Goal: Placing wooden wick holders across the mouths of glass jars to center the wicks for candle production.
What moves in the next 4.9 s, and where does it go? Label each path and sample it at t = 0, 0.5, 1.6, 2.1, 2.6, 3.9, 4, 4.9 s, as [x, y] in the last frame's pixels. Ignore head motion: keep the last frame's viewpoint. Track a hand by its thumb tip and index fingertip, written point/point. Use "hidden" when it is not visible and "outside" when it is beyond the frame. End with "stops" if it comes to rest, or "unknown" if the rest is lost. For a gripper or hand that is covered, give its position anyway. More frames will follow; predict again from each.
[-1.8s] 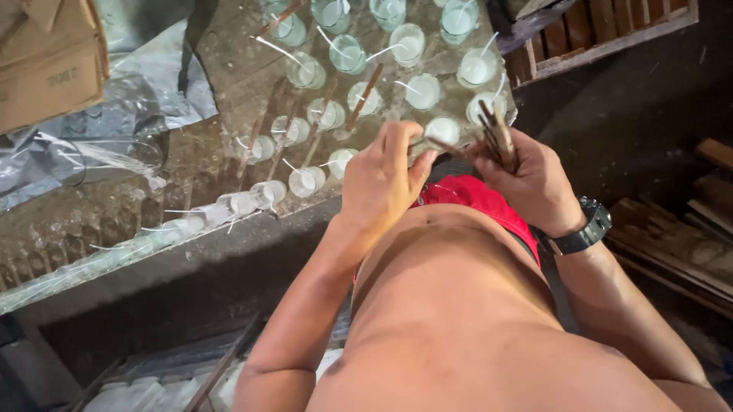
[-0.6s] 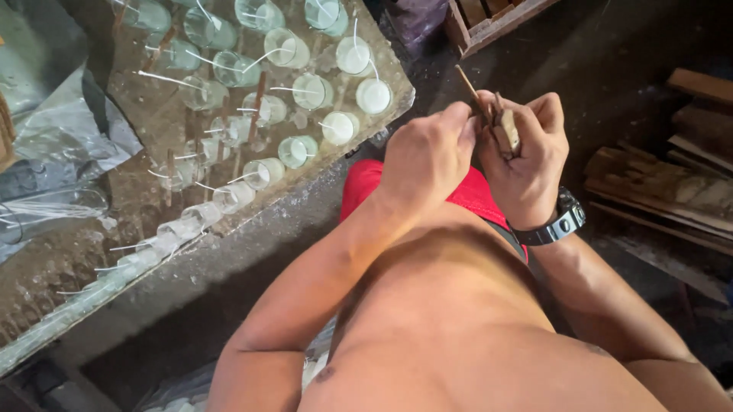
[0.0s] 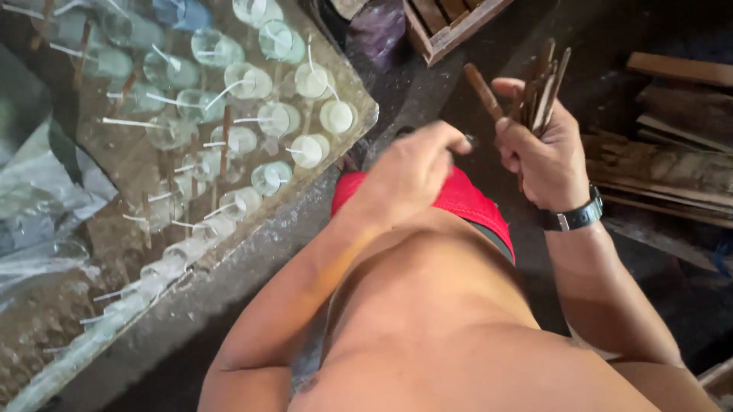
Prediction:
bundle of wooden sticks: [541, 97] [493, 126] [510, 114] [512, 113] [517, 107] [439, 125] [441, 129] [472, 96]
flat wooden wick holder stick: [484, 94] [416, 139] [321, 194] [197, 129] [202, 126] [224, 129] stops
flat wooden wick holder stick: hidden hidden hidden hidden hidden [409, 153] [409, 141] [305, 83]
left hand: [443, 157]/[464, 150] [429, 123]/[425, 95] [332, 200]/[322, 212] [223, 156]/[218, 155] [231, 151]/[228, 150] [384, 182]/[377, 174] [394, 188]/[387, 181] [298, 111]/[280, 111]
right hand: [499, 126]/[499, 87] [458, 155]/[444, 130] [492, 121]/[484, 117] [485, 120]/[483, 118] [490, 118]/[488, 112] [413, 138]/[411, 143] [411, 138]/[411, 143] [438, 113]/[434, 112]

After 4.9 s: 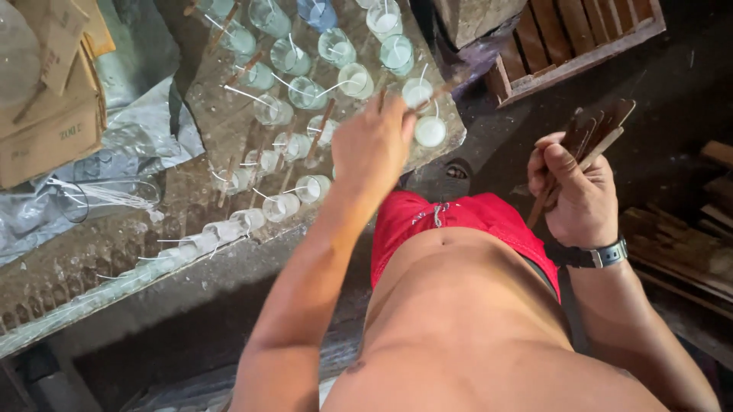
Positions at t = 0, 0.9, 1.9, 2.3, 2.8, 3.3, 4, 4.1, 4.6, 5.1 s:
bundle of wooden sticks: [589, 140] [617, 154] [607, 156] [585, 155] [564, 156] [563, 157] [538, 193] [528, 203] [543, 201] [665, 138]
flat wooden wick holder stick: [435, 94] [433, 58] [423, 88] [428, 86] [420, 92] stops
flat wooden wick holder stick: [539, 204] [568, 212] [561, 214] [534, 205] [506, 186] [502, 186] [505, 186] [503, 185] [512, 175] [575, 135]
left hand: [413, 117]/[397, 113] [399, 69]/[402, 73] [393, 102]/[393, 103] [430, 122]/[418, 110] [477, 190]/[472, 182] [482, 200]/[479, 182] [482, 201]/[480, 199] [490, 195]/[485, 195] [497, 191]/[491, 194] [519, 220]/[522, 241]
right hand: [551, 148]/[544, 147] [580, 156]/[570, 157] [574, 157]/[564, 155] [557, 161]/[547, 153] [532, 162]/[532, 163] [524, 172]/[524, 170] [515, 187]/[530, 191] [515, 188]/[523, 191] [529, 183]/[540, 185] [611, 147]/[607, 145]

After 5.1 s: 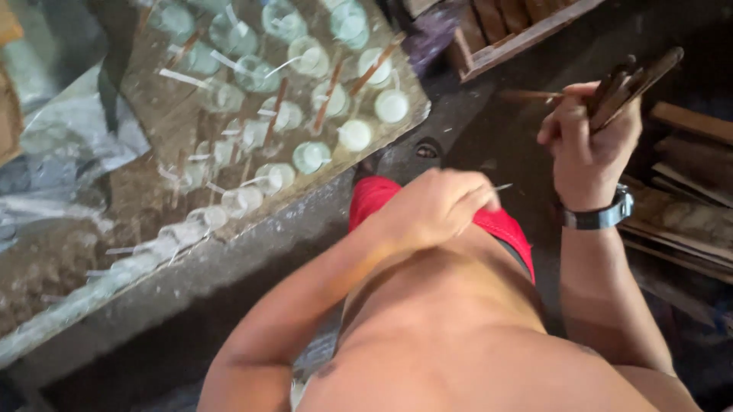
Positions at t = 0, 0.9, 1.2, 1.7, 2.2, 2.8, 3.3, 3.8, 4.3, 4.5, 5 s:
bundle of wooden sticks: [622, 92] [520, 156] [504, 155] [519, 126] [518, 129] [508, 128] [487, 141] [493, 142] [517, 132] [514, 141] [494, 173]
flat wooden wick holder stick: [534, 95] [467, 188] [443, 187] [328, 125] [333, 126] [346, 137] stops
left hand: [485, 190]/[490, 212] [457, 190]/[465, 196] [419, 204]/[425, 196] [320, 154]/[313, 148] [330, 156]/[320, 148] [346, 160]/[330, 160] [382, 163]/[366, 160] [454, 181]/[440, 181] [436, 177]/[439, 168] [452, 173]/[445, 172] [448, 166]/[438, 172]
right hand: [570, 106]/[566, 104] [493, 176]/[478, 177] [483, 173]/[471, 171] [493, 144]/[483, 148] [491, 146]/[484, 152] [487, 151]/[480, 141] [470, 161]/[458, 156] [462, 147]/[451, 147] [484, 141]/[483, 143] [483, 143]/[481, 149] [474, 159]/[482, 167]

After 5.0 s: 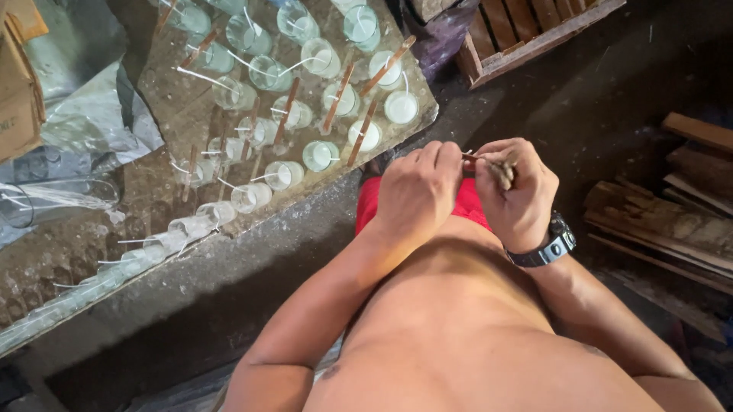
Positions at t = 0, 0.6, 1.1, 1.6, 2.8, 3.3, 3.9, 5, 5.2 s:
bundle of wooden sticks: [503, 172] [556, 122] [522, 122] [432, 106] [431, 104] [481, 96] [493, 128] [513, 127] [518, 129]
flat wooden wick holder stick: [471, 158] [484, 148] [459, 164] [394, 60] [404, 103] [402, 98] [400, 108] stops
left hand: [456, 164]/[446, 170] [454, 153]/[461, 147] [442, 183]/[443, 181] [386, 93]/[367, 93] [390, 130]/[379, 130] [413, 148]/[400, 140] [451, 173]/[438, 167] [439, 180]/[432, 176] [444, 181]/[437, 177]
right hand: [482, 157]/[490, 165] [513, 131]/[495, 133] [487, 131]/[469, 136] [414, 118]/[406, 107] [416, 113]/[415, 117] [470, 111]/[451, 90] [470, 133]/[460, 121] [468, 138]/[480, 143] [473, 136]/[486, 144]

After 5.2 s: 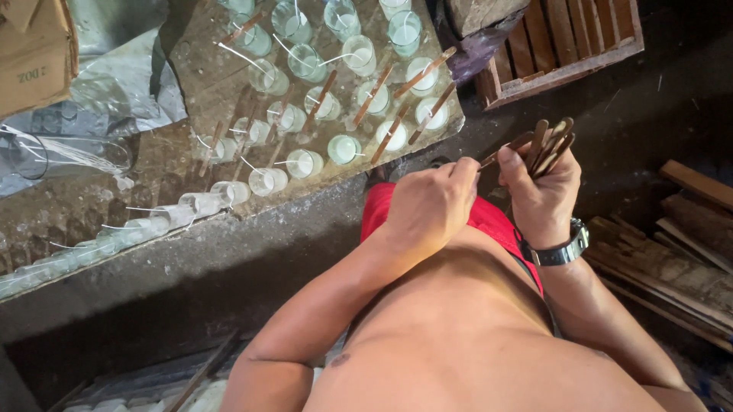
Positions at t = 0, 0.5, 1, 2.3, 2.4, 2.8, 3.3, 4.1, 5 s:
bundle of wooden sticks: [549, 147] [567, 148] [563, 153] [564, 141] [557, 143] [509, 168] [508, 154] [519, 149] [516, 148]
flat wooden wick holder stick: [493, 158] [504, 149] [502, 151] [505, 162] [507, 157] [474, 186] [365, 148] [366, 145] [336, 152]
left hand: [469, 187]/[462, 183] [481, 181]/[472, 180] [479, 178]/[471, 176] [482, 171]/[489, 194] [478, 175]/[484, 199] [448, 198]/[453, 206] [351, 172]/[349, 178] [361, 178]/[358, 185] [339, 184]/[337, 189]
right hand: [503, 148]/[515, 158] [517, 142]/[523, 155] [515, 144]/[524, 151] [525, 145]/[504, 154] [521, 148]/[504, 167] [475, 191]/[482, 176] [486, 168]/[483, 169] [496, 162]/[492, 163] [493, 160]/[491, 163]

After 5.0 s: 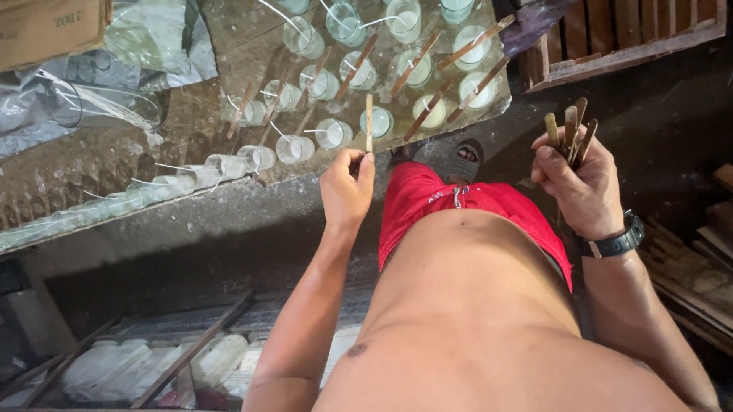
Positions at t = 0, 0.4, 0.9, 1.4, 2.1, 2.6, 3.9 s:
bundle of wooden sticks: [572, 135] [566, 132] [561, 133] [563, 132] [568, 132] [570, 134] [377, 124]
flat wooden wick holder stick: [369, 124] [366, 126] [362, 128] [369, 125] [395, 121] [393, 122] [353, 126]
left hand: [369, 158]/[366, 163] [368, 158]/[370, 165] [365, 158]/[368, 167] [372, 155]/[372, 165] [393, 156]/[387, 165] [389, 155]/[386, 163] [357, 155]/[360, 165]
right hand: [542, 147]/[539, 149] [538, 144]/[534, 146] [535, 146]/[531, 147] [537, 143]/[532, 146] [542, 144]/[536, 144] [543, 144]/[537, 146] [353, 144]/[353, 141]

